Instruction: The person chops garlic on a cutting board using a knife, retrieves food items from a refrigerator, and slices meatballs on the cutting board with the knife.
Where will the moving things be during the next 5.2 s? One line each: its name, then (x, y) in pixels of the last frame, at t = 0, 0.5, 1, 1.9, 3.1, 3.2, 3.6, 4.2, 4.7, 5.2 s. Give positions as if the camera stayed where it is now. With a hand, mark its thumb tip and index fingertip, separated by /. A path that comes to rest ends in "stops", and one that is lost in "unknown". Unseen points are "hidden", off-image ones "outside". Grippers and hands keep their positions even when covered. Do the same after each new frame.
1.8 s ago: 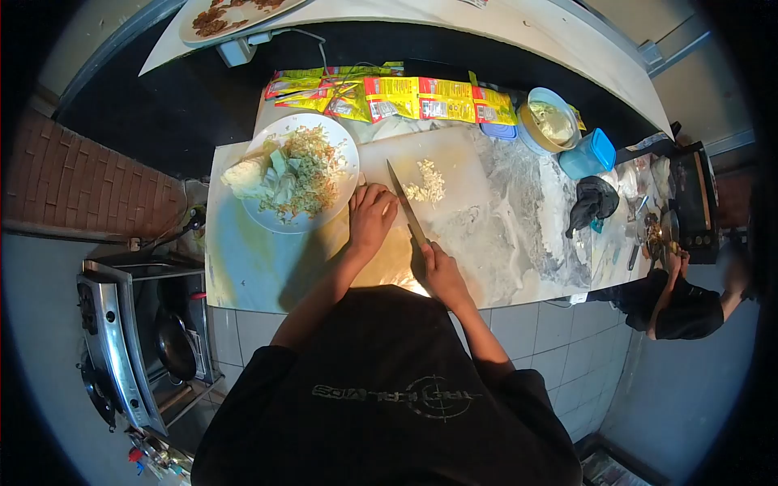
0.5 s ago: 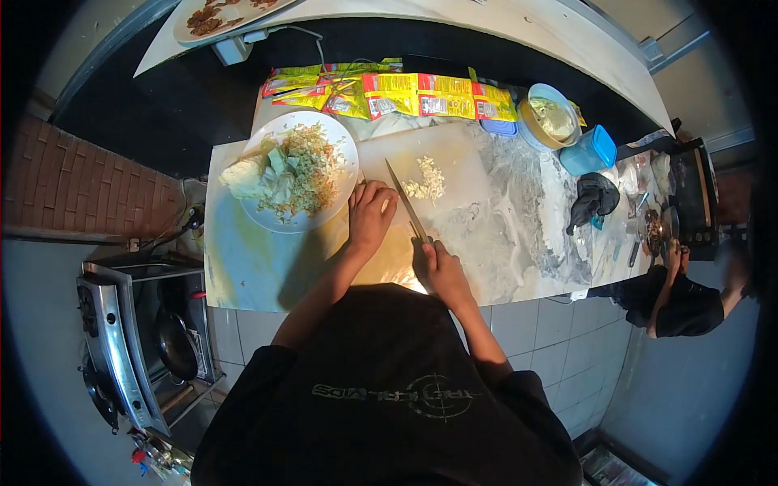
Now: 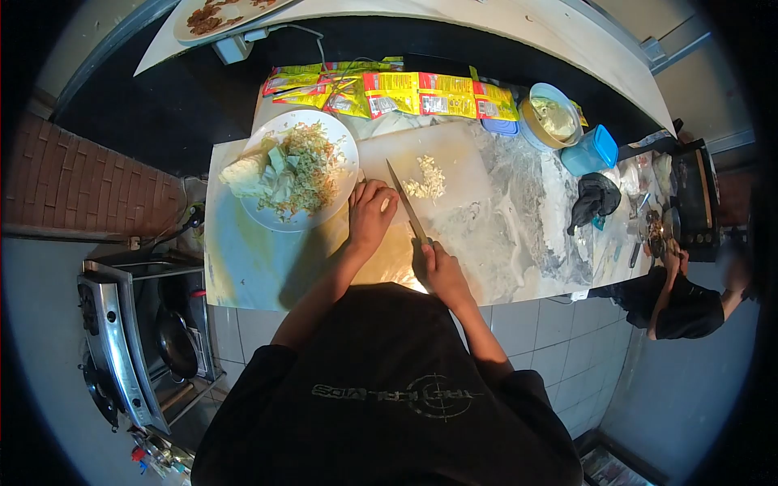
left hand: (394, 196)/(393, 192) (393, 197)/(394, 193) (380, 210)/(377, 196) (386, 208)/(381, 202) (398, 189)/(396, 186) (397, 190)/(395, 186) (397, 188)/(395, 184) (398, 188)/(396, 185) (382, 203)/(380, 192) (387, 206)/(387, 194)

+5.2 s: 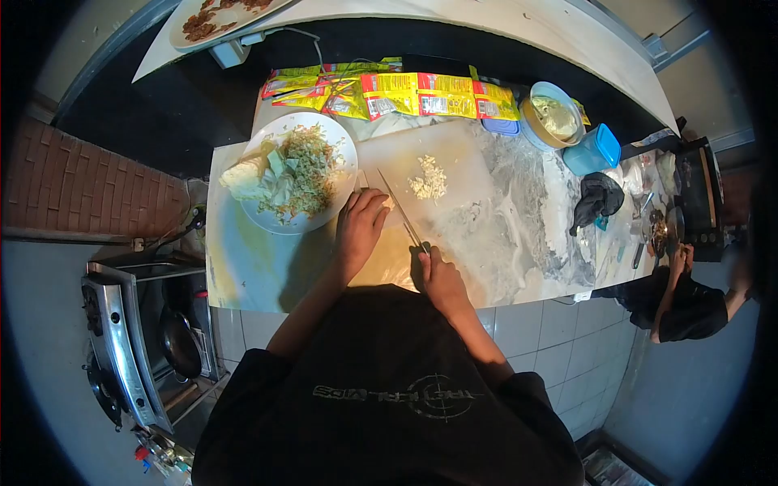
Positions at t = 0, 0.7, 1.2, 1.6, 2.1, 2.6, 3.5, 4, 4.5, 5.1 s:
kitchen knife with black handle: (408, 224) (415, 218) (428, 216) (423, 220) (423, 215) (427, 214) (415, 213) (410, 217) (421, 210) (424, 213)
left hand: (386, 208)/(386, 196) (390, 204)/(385, 193) (396, 193)/(391, 184) (395, 191)/(393, 186) (396, 192)/(391, 179) (389, 206)/(385, 189) unknown
right hand: (421, 252)/(431, 253) (435, 240)/(439, 241) (448, 243)/(451, 251) (440, 245)/(445, 250) (439, 243)/(445, 248) (440, 245)/(448, 249) (430, 241)/(439, 244) (423, 242)/(434, 240) (437, 240)/(442, 244) (439, 242)/(443, 247)

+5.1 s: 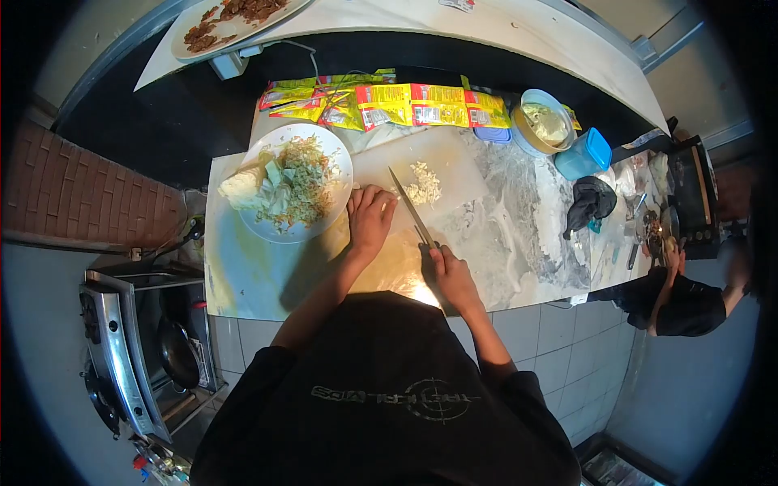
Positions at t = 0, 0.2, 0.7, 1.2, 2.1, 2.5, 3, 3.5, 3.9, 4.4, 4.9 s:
kitchen knife with black handle: (418, 221) (416, 223) (414, 218) (411, 217) (413, 216) (410, 219) (411, 220) (418, 220) (432, 233) (431, 232) (419, 244)
peeled garlic clove: hidden hidden hidden (382, 206) (382, 208) (382, 208) hidden hidden hidden hidden (388, 236)
left hand: (394, 200)/(392, 197) (395, 200)/(392, 197) (395, 200)/(394, 197) (394, 199)/(390, 196) (393, 201)/(390, 197) (392, 201)/(390, 198) (393, 202)/(389, 198) (387, 212)/(378, 201) (394, 235)/(376, 225) (398, 247)/(384, 242) (389, 241)/(380, 236)
right hand: (434, 248)/(438, 254) (430, 249)/(437, 252) (431, 244)/(436, 248) (425, 241)/(432, 241) (427, 240)/(435, 245) (425, 244)/(431, 249) (427, 244)/(439, 245) (443, 245)/(447, 245) (460, 248)/(457, 245) (459, 247)/(457, 242) (448, 264)/(447, 253)

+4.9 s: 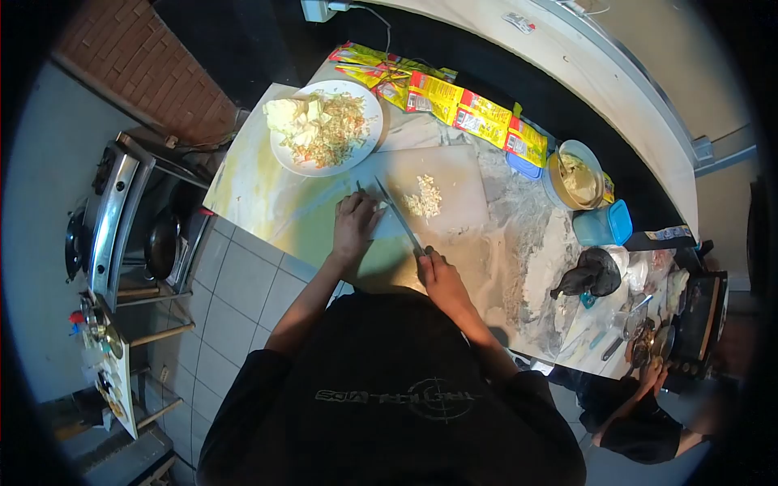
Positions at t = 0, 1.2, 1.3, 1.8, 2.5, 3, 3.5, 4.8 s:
kitchen knife with black handle: (406, 226) (401, 221) (401, 221) (398, 215) (399, 210) (400, 210) (392, 214) (400, 215)
right hand: (423, 256)/(429, 248) (415, 250)/(422, 251) (414, 248)/(419, 247) (413, 244)/(419, 243) (410, 239)/(417, 240) (410, 237)/(418, 240) (402, 241)/(412, 239) (412, 244)/(423, 238)

